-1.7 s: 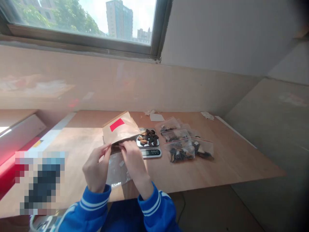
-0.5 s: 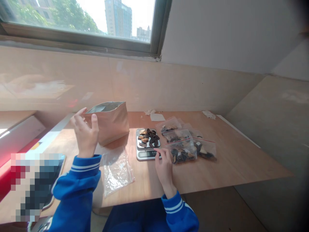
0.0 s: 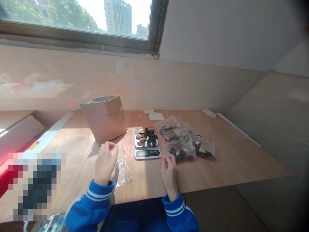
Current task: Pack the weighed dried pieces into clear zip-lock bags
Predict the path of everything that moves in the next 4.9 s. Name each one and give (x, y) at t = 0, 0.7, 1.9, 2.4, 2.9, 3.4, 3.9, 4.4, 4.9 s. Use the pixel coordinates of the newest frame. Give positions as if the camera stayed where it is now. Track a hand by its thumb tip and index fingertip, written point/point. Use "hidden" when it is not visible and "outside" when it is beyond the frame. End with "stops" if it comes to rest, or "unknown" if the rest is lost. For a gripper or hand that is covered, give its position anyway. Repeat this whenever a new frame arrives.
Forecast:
clear zip-lock bag: (121, 167) (123, 170) (125, 144) (126, 144) (127, 146) stops
bunch of dark dried pieces: (147, 137) (147, 137) (147, 137) (145, 134) (144, 134) (144, 134) (141, 135) (144, 134) (141, 136)
left hand: (117, 145)/(115, 147) (129, 158)/(128, 167) (119, 138)/(119, 146) (122, 138)/(121, 147) stops
right hand: (165, 159)/(159, 157) (147, 164)/(144, 162) (149, 138)/(154, 130) (154, 138)/(154, 135) (158, 135)/(157, 133) (154, 131)/(153, 132) (141, 131)/(138, 128) (156, 138)/(155, 136) (142, 136)/(139, 133)

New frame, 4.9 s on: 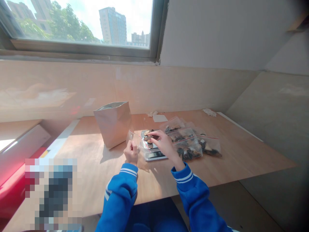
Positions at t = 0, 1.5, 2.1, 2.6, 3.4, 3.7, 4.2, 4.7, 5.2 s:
bunch of dark dried pieces: (150, 138) (151, 135) (137, 137) (138, 147) (137, 147) (137, 146) (138, 146) (137, 146) (140, 150)
right hand: (151, 138)/(148, 135) (147, 140)/(145, 141) (133, 133)/(133, 131) (143, 132)/(140, 130) (142, 132)/(139, 126) (152, 136)/(152, 132) (155, 132)/(153, 135) (134, 134)/(133, 138) (143, 133)/(137, 142)

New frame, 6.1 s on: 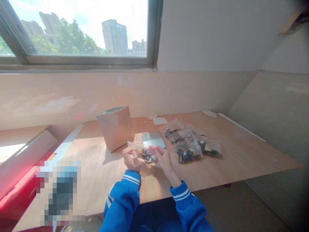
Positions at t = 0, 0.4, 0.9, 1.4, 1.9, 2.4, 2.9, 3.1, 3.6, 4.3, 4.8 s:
clear zip-lock bag: (146, 155) (155, 159) (154, 157) (155, 157) (156, 158) (157, 158) (156, 158) (157, 158) (156, 159) stops
bunch of dark dried pieces: (148, 156) (155, 162) (154, 161) (155, 161) stops
left hand: (133, 151)/(134, 150) (143, 148)/(145, 148) (141, 146)/(141, 148) (142, 147)/(143, 148) (143, 148)/(143, 149) (145, 149)/(145, 149) (145, 149)/(144, 150) (145, 150)/(145, 150) (147, 151)/(145, 150) stops
right hand: (153, 147)/(149, 147) (165, 144)/(159, 145) (164, 148)/(163, 148) (171, 146)/(166, 147) (171, 146)/(167, 149) (168, 147)/(166, 147) (169, 147)/(167, 148) (168, 147)/(166, 147) (165, 148)/(163, 148) (161, 151)/(160, 150) (161, 151)/(160, 151)

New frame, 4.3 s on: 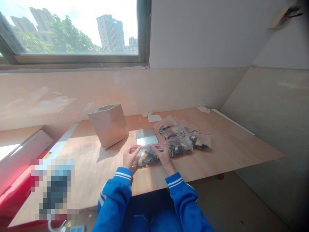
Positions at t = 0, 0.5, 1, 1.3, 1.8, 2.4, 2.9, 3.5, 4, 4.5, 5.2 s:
brown kraft paper pouch: (109, 126) (109, 126) (109, 126) (109, 126) (109, 126) (109, 126) (109, 126) (109, 126) (114, 124) (118, 125) (119, 123)
clear zip-lock bag: (147, 156) (147, 156) (147, 157) (147, 157) (147, 158) (148, 158) (149, 160) (183, 155) stops
bunch of dark dried pieces: (147, 158) (147, 158) (147, 159) (147, 160) (147, 160) (148, 162) (149, 164) (184, 159) stops
left hand: (140, 147)/(140, 147) (140, 148)/(139, 148) (144, 149)/(142, 148) (145, 150)/(144, 150) (146, 150)/(145, 151) (138, 146)/(144, 151) (136, 146)/(143, 149) (116, 147)/(113, 145) (114, 140)/(106, 136) (115, 141)/(112, 137) (113, 142)/(110, 136)
right hand: (152, 146)/(152, 146) (152, 146)/(152, 146) (150, 148)/(150, 148) (149, 149)/(148, 151) (149, 149)/(148, 152) (154, 146)/(152, 153) (164, 144)/(160, 153) (192, 142)/(196, 139) (195, 148)/(193, 142) (195, 149)/(193, 143) (196, 149)/(192, 145)

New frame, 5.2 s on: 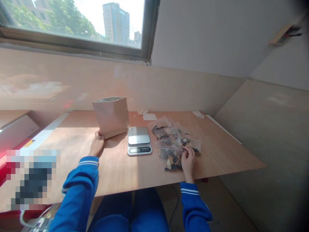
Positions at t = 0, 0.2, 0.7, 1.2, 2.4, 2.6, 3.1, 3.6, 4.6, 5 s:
clear zip-lock bag: (172, 158) (172, 158) (171, 159) (165, 159) (112, 150) stops
bunch of dark dried pieces: (173, 162) (173, 161) (169, 162) (164, 162) hidden hidden hidden hidden hidden hidden
left hand: (104, 136)/(101, 129) (103, 136)/(99, 128) (103, 137)/(95, 131) (103, 140)/(106, 137) (108, 142)/(114, 141) (109, 142)/(114, 144) (115, 144)/(118, 143) (115, 143)/(118, 142) (110, 140)/(113, 150) (111, 141)/(113, 150)
right hand: (186, 152)/(183, 147) (186, 152)/(183, 147) (176, 152)/(171, 145) (167, 150)/(166, 152) (109, 142)/(110, 145) (110, 142)/(112, 147) (112, 140)/(112, 143) (112, 140)/(112, 143) (113, 142)/(112, 151) (111, 144)/(113, 151)

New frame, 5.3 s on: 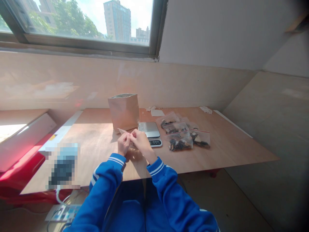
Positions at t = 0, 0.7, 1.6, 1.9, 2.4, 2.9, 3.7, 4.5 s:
clear zip-lock bag: (130, 143) (140, 132) (133, 126) (131, 127) stops
bunch of dark dried pieces: hidden (140, 132) (133, 130) (131, 127) (131, 130) (132, 131) (131, 125) (123, 87)
left hand: (129, 135)/(129, 142) (129, 137)/(129, 144) (127, 128)/(132, 125) (129, 128)/(132, 127) (125, 129)/(128, 127) (126, 130)/(127, 128) (125, 129)/(130, 127) (125, 129)/(131, 127)
right hand: (130, 135)/(131, 139) (151, 123)/(150, 125) (134, 127)/(132, 129) (127, 128)/(125, 126) (131, 132)/(130, 131) (131, 133)/(129, 133) (132, 122)/(126, 121) (124, 85)/(120, 84)

